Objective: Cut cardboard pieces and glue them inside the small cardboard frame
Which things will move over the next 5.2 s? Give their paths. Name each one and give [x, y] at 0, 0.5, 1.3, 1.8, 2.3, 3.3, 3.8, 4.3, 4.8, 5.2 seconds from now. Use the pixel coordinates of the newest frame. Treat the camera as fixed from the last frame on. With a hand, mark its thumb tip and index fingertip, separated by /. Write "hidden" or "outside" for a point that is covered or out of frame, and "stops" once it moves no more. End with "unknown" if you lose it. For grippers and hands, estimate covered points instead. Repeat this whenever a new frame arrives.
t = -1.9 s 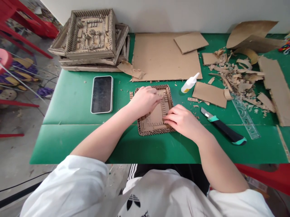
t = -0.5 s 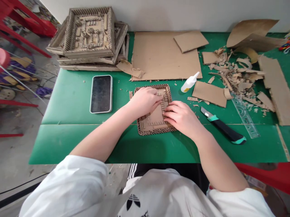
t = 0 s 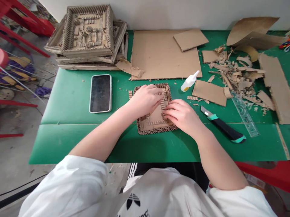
left hand: [162, 100]/[162, 100] [162, 103]/[163, 105] [160, 103]/[164, 105] [159, 104]/[163, 108] [160, 104]/[163, 104] [154, 100]/[161, 97] [156, 100]/[164, 97] [155, 111]/[165, 103] [157, 112]/[165, 101] [151, 103]/[163, 93]
right hand: [166, 115]/[163, 115] [166, 117]/[164, 118] [168, 113]/[164, 115] [166, 117]/[164, 117] [166, 117]/[162, 116] [157, 126]/[159, 105] [163, 120]/[165, 98] [159, 129]/[160, 110] [158, 134]/[160, 115] [162, 135]/[167, 110]

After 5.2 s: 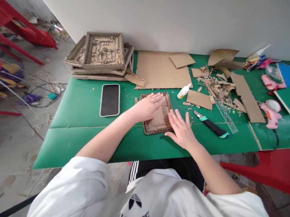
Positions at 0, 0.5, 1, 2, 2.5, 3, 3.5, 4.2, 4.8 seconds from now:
left hand: [155, 107]/[164, 99] [157, 109]/[165, 103] [156, 111]/[165, 103] [156, 116]/[166, 110] [155, 115]/[166, 108] [156, 114]/[165, 106] [153, 108]/[163, 99] [158, 112]/[166, 106] [158, 113]/[166, 108]
right hand: [165, 133]/[169, 112] [162, 132]/[164, 119] [162, 134]/[164, 119] [162, 133]/[164, 119] [170, 128]/[172, 114] [164, 130]/[163, 120] [172, 126]/[174, 114] [163, 131]/[164, 117] [162, 131]/[163, 118]

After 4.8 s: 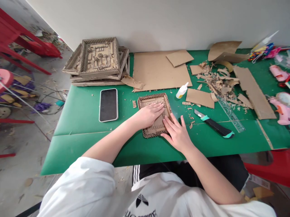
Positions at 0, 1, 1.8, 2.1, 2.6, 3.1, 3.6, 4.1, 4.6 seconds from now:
left hand: [156, 115]/[164, 110] [164, 118]/[165, 107] [162, 116]/[164, 107] [159, 112]/[163, 104] [157, 114]/[164, 110] [159, 117]/[166, 115] [157, 116]/[165, 114] [162, 128]/[165, 124] [162, 127]/[164, 124]
right hand: [161, 134]/[162, 120] [183, 117]/[177, 106] [167, 123]/[161, 121] [175, 118]/[167, 114] [171, 123]/[164, 122] [169, 123]/[164, 124] [174, 119]/[167, 117] [172, 118]/[168, 115] [170, 120]/[166, 117]

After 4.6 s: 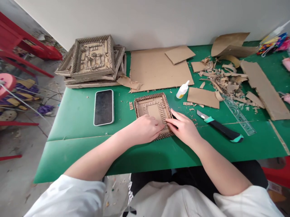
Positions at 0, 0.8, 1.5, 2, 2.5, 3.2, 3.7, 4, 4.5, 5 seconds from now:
small square cardboard frame: [154, 116] [153, 116] [153, 117] [153, 117] [152, 118] [155, 118] [158, 120] [164, 124] [170, 125] [169, 124]
left hand: [161, 131]/[163, 127] [162, 131]/[164, 128] [158, 119]/[163, 112] [158, 118]/[163, 112] [157, 116]/[162, 106] [139, 106]/[142, 92] [143, 119]/[148, 107] [149, 123]/[155, 112] [150, 107]/[154, 101] [142, 107]/[146, 102]
right hand: [170, 122]/[166, 120] [170, 122]/[166, 120] [165, 127]/[161, 124] [166, 127]/[160, 124] [160, 131]/[159, 117] [176, 118]/[173, 105] [195, 130]/[194, 122] [193, 124]/[193, 126] [203, 109]/[199, 111] [221, 98]/[220, 96]

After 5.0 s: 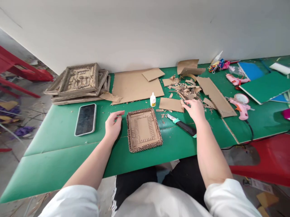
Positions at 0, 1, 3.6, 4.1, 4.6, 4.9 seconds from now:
thin torn cardboard liner strip: [110, 98] [110, 98] [110, 98] [114, 99] [143, 111] [161, 115]
small cardboard scrap: [186, 102] [143, 121] [181, 108] stops
left hand: [120, 116]/[124, 112] [139, 132]/[139, 118] [134, 122]/[137, 115] [110, 102]/[114, 98] [135, 115]/[142, 115] [150, 115]/[157, 115]
right hand: [183, 104]/[184, 103] [152, 126]/[142, 122] unknown

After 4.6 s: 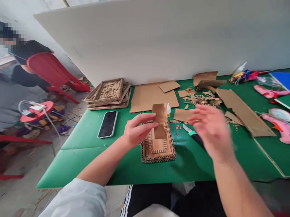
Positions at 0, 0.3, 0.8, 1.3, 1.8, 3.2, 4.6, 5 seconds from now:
thin torn cardboard liner strip: [159, 121] [177, 126] [176, 127] [173, 124] [171, 121] [163, 122] [166, 121] [160, 120]
left hand: [150, 124]/[158, 125] [165, 125]/[173, 126] [165, 125]/[172, 125] [168, 123]/[169, 117] [172, 128]/[170, 129] [171, 132]/[175, 133] [172, 126]/[173, 126] [171, 124]/[172, 123]

